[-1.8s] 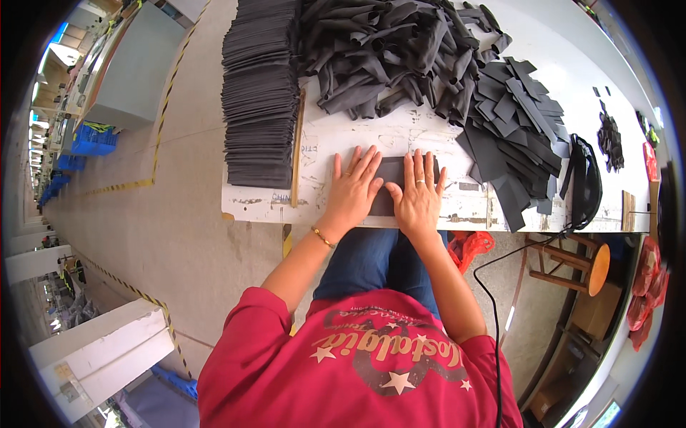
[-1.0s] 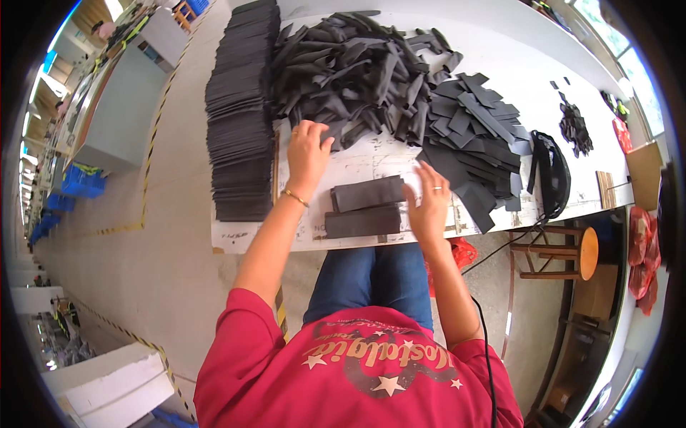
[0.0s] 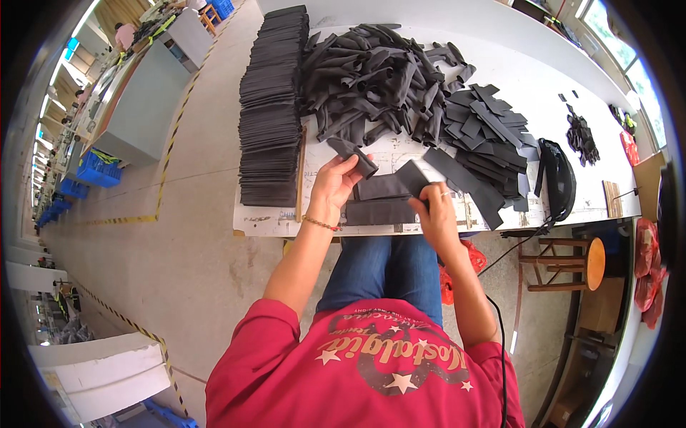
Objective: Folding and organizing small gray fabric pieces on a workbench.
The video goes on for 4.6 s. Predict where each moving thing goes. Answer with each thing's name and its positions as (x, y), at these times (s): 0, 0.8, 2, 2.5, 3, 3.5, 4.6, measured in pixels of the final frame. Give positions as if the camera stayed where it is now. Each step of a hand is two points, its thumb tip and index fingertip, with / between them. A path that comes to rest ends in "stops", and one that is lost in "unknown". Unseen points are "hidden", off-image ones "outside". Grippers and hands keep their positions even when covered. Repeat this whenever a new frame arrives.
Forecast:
gray fabric sleeve: (353, 156) (360, 167) (349, 173) (353, 181) (363, 185) (358, 183) (357, 184)
flat black insert strip: (416, 181) (399, 189) (382, 207) hidden hidden hidden hidden
left hand: (353, 154)/(356, 150) (362, 161)/(367, 162) (368, 166)/(377, 160) (369, 174)/(386, 175) (380, 177)/(392, 175) (349, 151)/(360, 152) (342, 153)/(359, 150)
right hand: (414, 202)/(426, 192) (411, 201)/(409, 185) (382, 215)/(387, 192) (393, 219)/(397, 209) (393, 230)/(397, 223) (395, 234)/(398, 230) (395, 220)/(399, 215)

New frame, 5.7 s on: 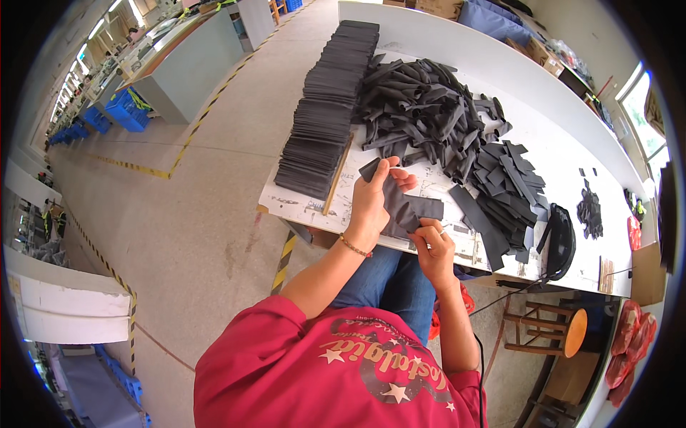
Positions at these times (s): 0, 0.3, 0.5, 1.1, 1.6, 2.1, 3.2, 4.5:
gray fabric sleeve: (392, 197) (392, 198) (393, 199) (397, 198) (393, 203) (397, 197) (418, 208) (422, 210)
left hand: (382, 158)/(396, 159) (383, 157)/(397, 161) (387, 157)/(402, 162) (371, 167)/(374, 170) (386, 163)/(394, 166) (372, 159)/(383, 156) (377, 188)/(382, 186) (410, 213)/(408, 217)
right hand: (415, 235)/(420, 235) (412, 237)/(418, 238) (413, 239)/(419, 239) (414, 238)/(420, 239) (413, 241)/(418, 240) (410, 227)/(415, 228) (427, 240)/(428, 223) (426, 233)/(418, 231)

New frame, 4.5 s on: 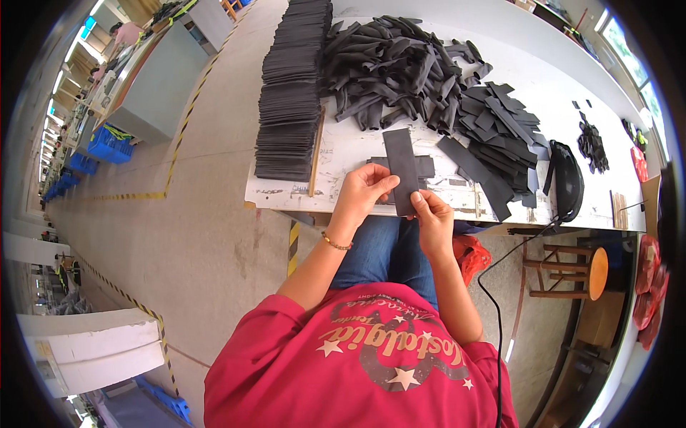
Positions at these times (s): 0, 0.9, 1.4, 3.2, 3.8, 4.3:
gray fabric sleeve: (403, 171) (387, 206) (388, 186) (395, 192) stops
gray fabric sleeve: hidden hidden hidden (395, 162) (402, 168) (371, 154)
left hand: (394, 176)/(393, 180) (376, 199)/(375, 202) (366, 192)/(359, 184) (382, 153)/(385, 146) (393, 180)/(397, 162) (371, 158)/(376, 155)
right hand: (416, 194)/(408, 193) (411, 212)/(410, 208) (414, 190)/(420, 183) (409, 177)/(411, 177) (399, 178)/(393, 173) (406, 196)/(418, 172)

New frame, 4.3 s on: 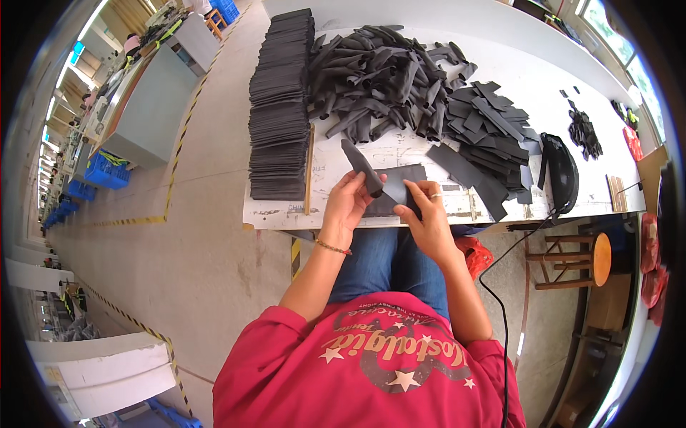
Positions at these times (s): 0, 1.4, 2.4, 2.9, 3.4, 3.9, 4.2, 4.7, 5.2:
gray fabric sleeve: (362, 168) (360, 173) (365, 176) (345, 177) (349, 176) (357, 175) (355, 176) (359, 173) (354, 175)
left hand: (362, 172)/(367, 168) (364, 176)/(369, 165) (365, 167)/(375, 165) (376, 173)/(383, 156) (372, 169)/(389, 174) (381, 172)/(402, 180) (370, 164)/(392, 166) (355, 153)/(376, 149) (343, 149)/(361, 143)
right hand: (399, 208)/(409, 182) (415, 205)/(415, 192) (417, 200)/(414, 188) (387, 206)/(396, 182) (393, 210)/(399, 200) (398, 209)/(400, 202) stops

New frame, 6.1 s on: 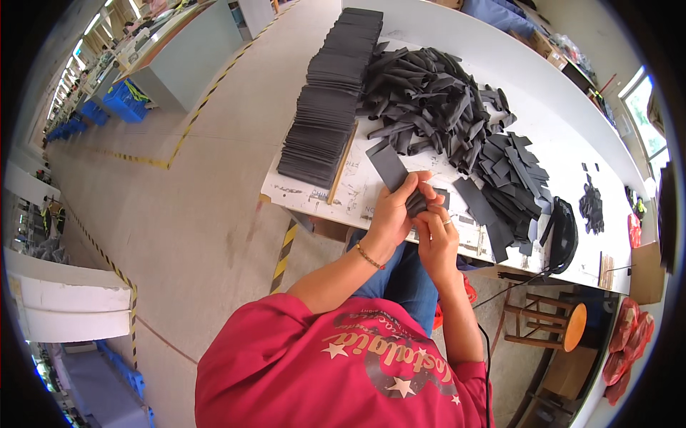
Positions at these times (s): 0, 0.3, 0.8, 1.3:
left hand: (411, 174)/(427, 176) (397, 157)/(411, 157) (392, 151)/(408, 155) (369, 135)/(389, 134)

